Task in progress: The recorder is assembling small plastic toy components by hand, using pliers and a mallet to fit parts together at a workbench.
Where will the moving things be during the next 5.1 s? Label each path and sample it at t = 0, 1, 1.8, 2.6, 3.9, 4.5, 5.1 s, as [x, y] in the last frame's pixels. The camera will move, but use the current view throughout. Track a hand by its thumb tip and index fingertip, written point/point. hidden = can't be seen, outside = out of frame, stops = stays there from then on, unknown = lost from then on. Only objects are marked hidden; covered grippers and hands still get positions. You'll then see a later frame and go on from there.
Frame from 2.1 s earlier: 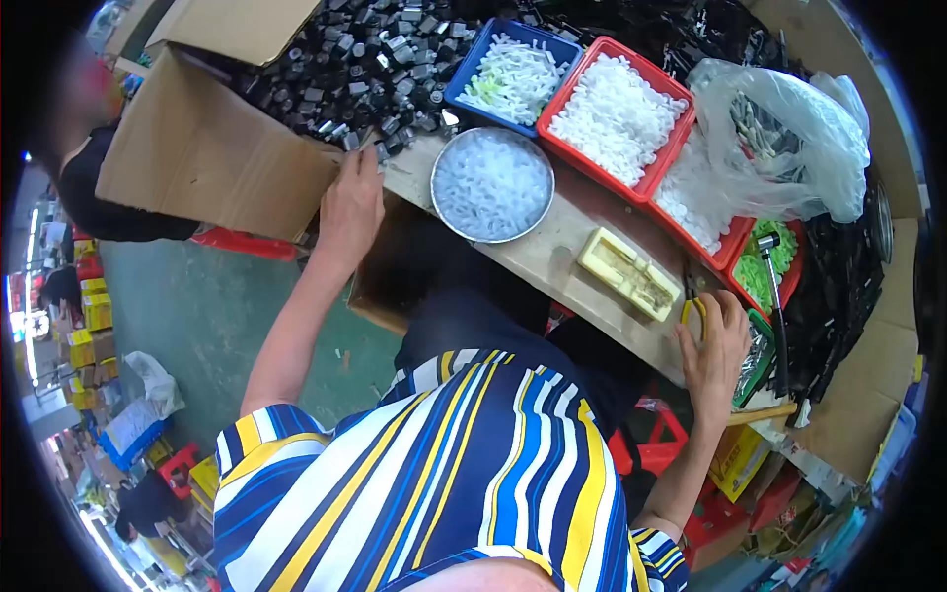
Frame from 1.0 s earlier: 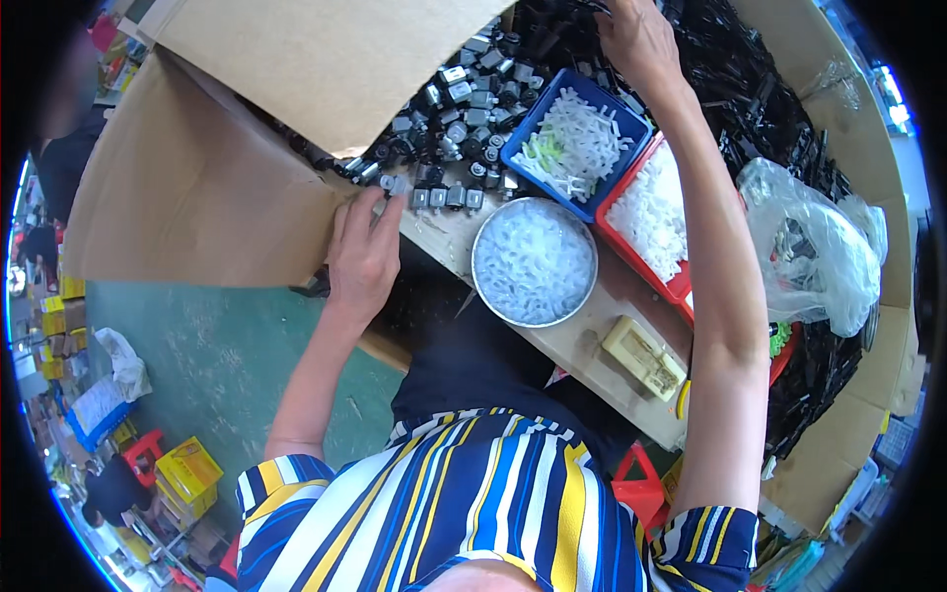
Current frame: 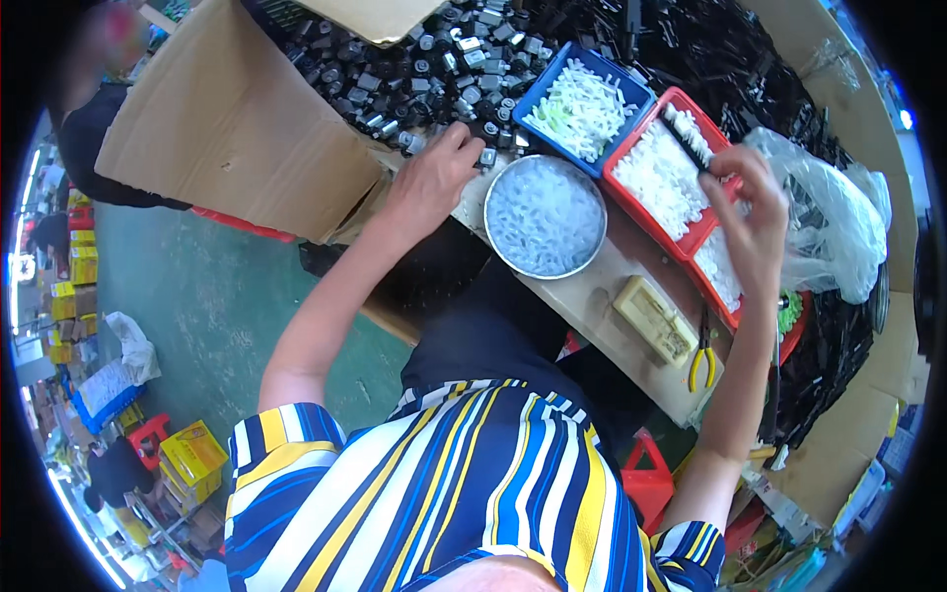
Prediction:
black plastic housing base: [687, 145] [652, 308] [663, 316] [657, 314] [662, 323] stops
small silver and black block: [471, 135] [480, 127] [663, 311] [647, 302] stops
white plastic gear piece: hidden hidden hidden hidden [682, 194] [689, 321] [687, 328]
left hand: [471, 173]/[478, 147] [457, 118]/[471, 108] [629, 304]/[657, 286] [635, 290]/[634, 283] [681, 197]/[676, 188] [687, 319]/[687, 314] [679, 327]/[676, 323]
right hand: [706, 182]/[716, 174] [665, 351]/[668, 328] [644, 314]/[656, 295] [643, 316]/[659, 302] [749, 398]/[753, 396] [706, 336]/[714, 338] [691, 340]/[705, 340]

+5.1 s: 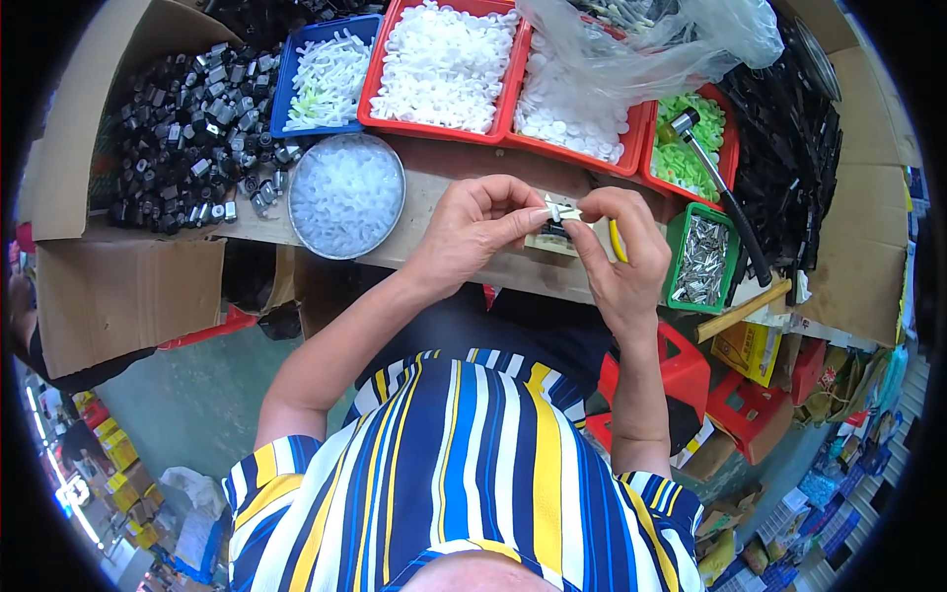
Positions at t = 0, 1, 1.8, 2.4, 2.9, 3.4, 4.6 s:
white plastic gear piece: [556, 212] [517, 219] [512, 216] hidden hidden hidden hidden
white plastic disc gear: hidden hidden hidden hidden hidden [559, 115] [568, 187]
left hand: [545, 217]/[545, 213] [502, 244]/[508, 210] [500, 246]/[509, 222] [514, 214]/[519, 200] [549, 129]/[547, 118] [554, 114]/[547, 106] [556, 194]/[559, 179]
right hand: [569, 222]/[585, 214] [531, 221]/[534, 211] [526, 217]/[529, 207] [707, 246]/[712, 239] [708, 246]/[710, 243] [714, 248]/[717, 243] [576, 218]/[588, 215]

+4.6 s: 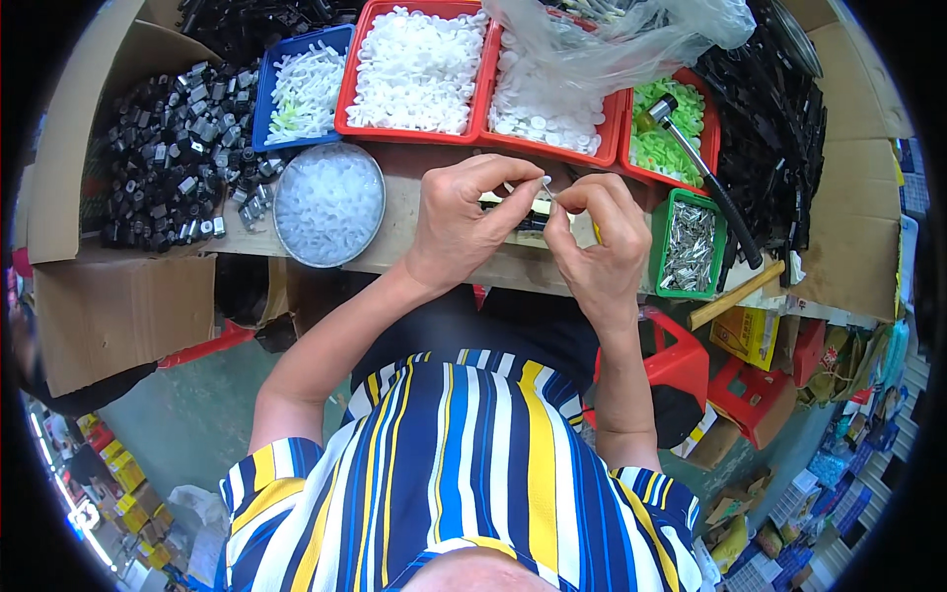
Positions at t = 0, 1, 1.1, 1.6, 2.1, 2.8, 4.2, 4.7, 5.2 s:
white plastic disc gear: [545, 181] [541, 193] [539, 192] [515, 209] [497, 216] [503, 221] hidden hidden hidden
small metal pin: [552, 192] [543, 199] [541, 198] [518, 210] hidden hidden hidden hidden hidden
left hand: [533, 189]/[536, 173] [523, 199]/[531, 184] [523, 202]/[529, 187] [496, 217]/[500, 201] [480, 248]/[497, 229] [492, 244]/[501, 228] [605, 202]/[601, 192] [584, 207]/[592, 207] [576, 208]/[584, 203]
right hand: [555, 211]/[566, 207] [546, 209]/[558, 205] [547, 208]/[557, 201] [528, 218]/[534, 208] [513, 224]/[517, 216] [528, 228]/[532, 214] [689, 230]/[691, 228] [623, 230]/[629, 224] [608, 228]/[616, 220]

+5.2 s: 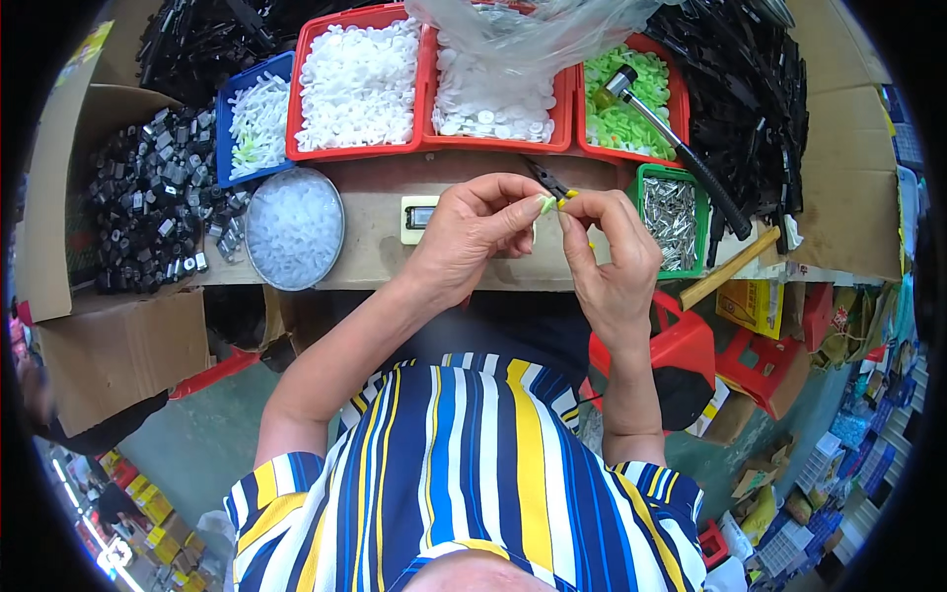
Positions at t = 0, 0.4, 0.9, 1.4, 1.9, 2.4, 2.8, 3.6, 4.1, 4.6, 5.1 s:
small green plastic gear: [546, 204] [550, 205] [542, 222] [518, 220] [461, 221] stops
small metal pin: [559, 206] [554, 211] [552, 228] [523, 225] hidden hidden hidden hidden hidden hidden hidden
left hand: [533, 200]/[543, 193] [537, 208]/[546, 197] [529, 225]/[542, 212] [513, 240]/[519, 204] [451, 246]/[448, 223] [460, 253]/[470, 228] [450, 255]/[463, 226] [456, 245]/[460, 229] [458, 254]/[462, 234] [303, 170]/[297, 155] [289, 118]/[282, 117]
right hand: [568, 217]/[575, 208] [561, 218]/[568, 206] [554, 221]/[547, 213] [527, 228]/[534, 222] [487, 223]/[487, 212] [491, 222]/[490, 211] [486, 224]/[485, 212] [517, 226]/[518, 213] [547, 18]/[542, 8] outside [596, 38]/[583, 9]

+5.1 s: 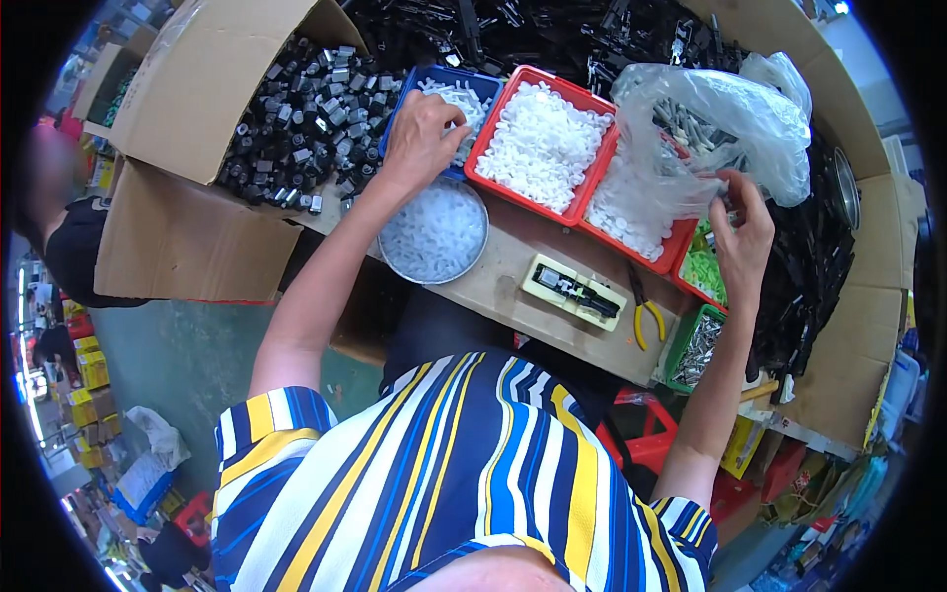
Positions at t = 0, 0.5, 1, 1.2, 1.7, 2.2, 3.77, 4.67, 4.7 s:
grey plastic sleeve: [712, 175] [692, 254] [647, 276] [587, 269] [598, 274] [612, 291] [598, 302] stops
white plastic rod: hidden hidden [457, 210] [506, 234] [567, 262] [584, 279] [582, 298] stops
left hand: [461, 129]/[454, 124] [418, 200]/[415, 196] [442, 215]/[436, 207] [479, 238]/[478, 231] [548, 265]/[545, 257] [581, 276]/[579, 277] [572, 297]/[580, 286] stops
right hand: [719, 201]/[721, 175] [689, 252]/[696, 241] [643, 280]/[651, 264] [592, 273]/[600, 259] [618, 283]/[625, 272] [625, 301]/[632, 290] [610, 310]/[614, 309] [749, 258]/[757, 245] [762, 252]/[769, 238]

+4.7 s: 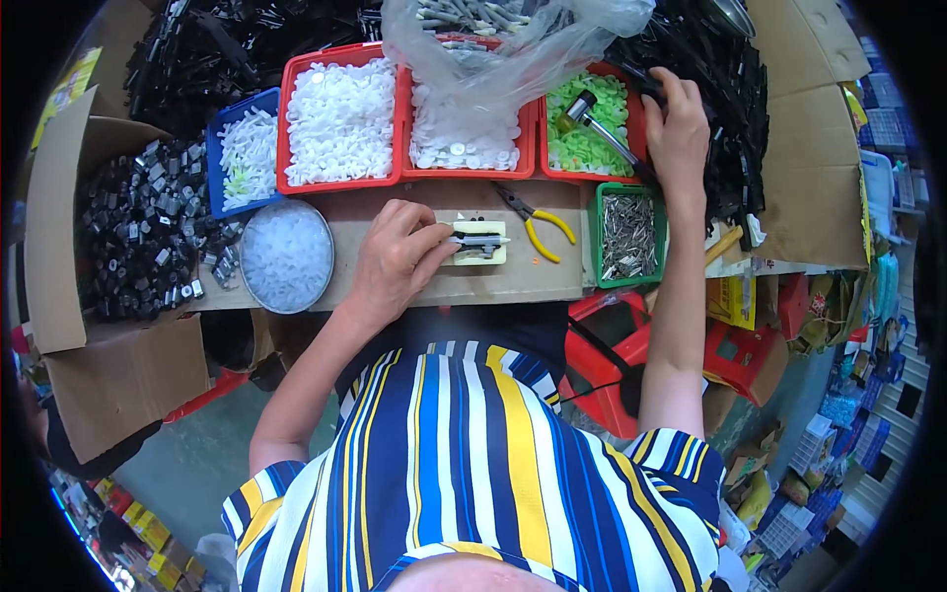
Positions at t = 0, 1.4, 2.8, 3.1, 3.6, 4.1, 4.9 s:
black plastic housing cover: [641, 80] [432, 241] [468, 241] [466, 237] [474, 239] [447, 239] [440, 238]
black-handled mallet: [627, 154] [627, 154] [537, 259] [527, 264] [543, 240] [458, 252] [508, 248]
left hand: [447, 246]/[445, 231] [381, 221]/[375, 199] [447, 267]/[444, 222] [449, 265]/[444, 219] [453, 283]/[448, 234] [449, 298]/[449, 265] [426, 282]/[428, 253]
right hand: [646, 102]/[648, 84] [459, 257]/[454, 232] [535, 268]/[535, 243] [536, 276]/[536, 253] [526, 259]/[535, 239] [453, 257]/[474, 250] [490, 261]/[511, 258]

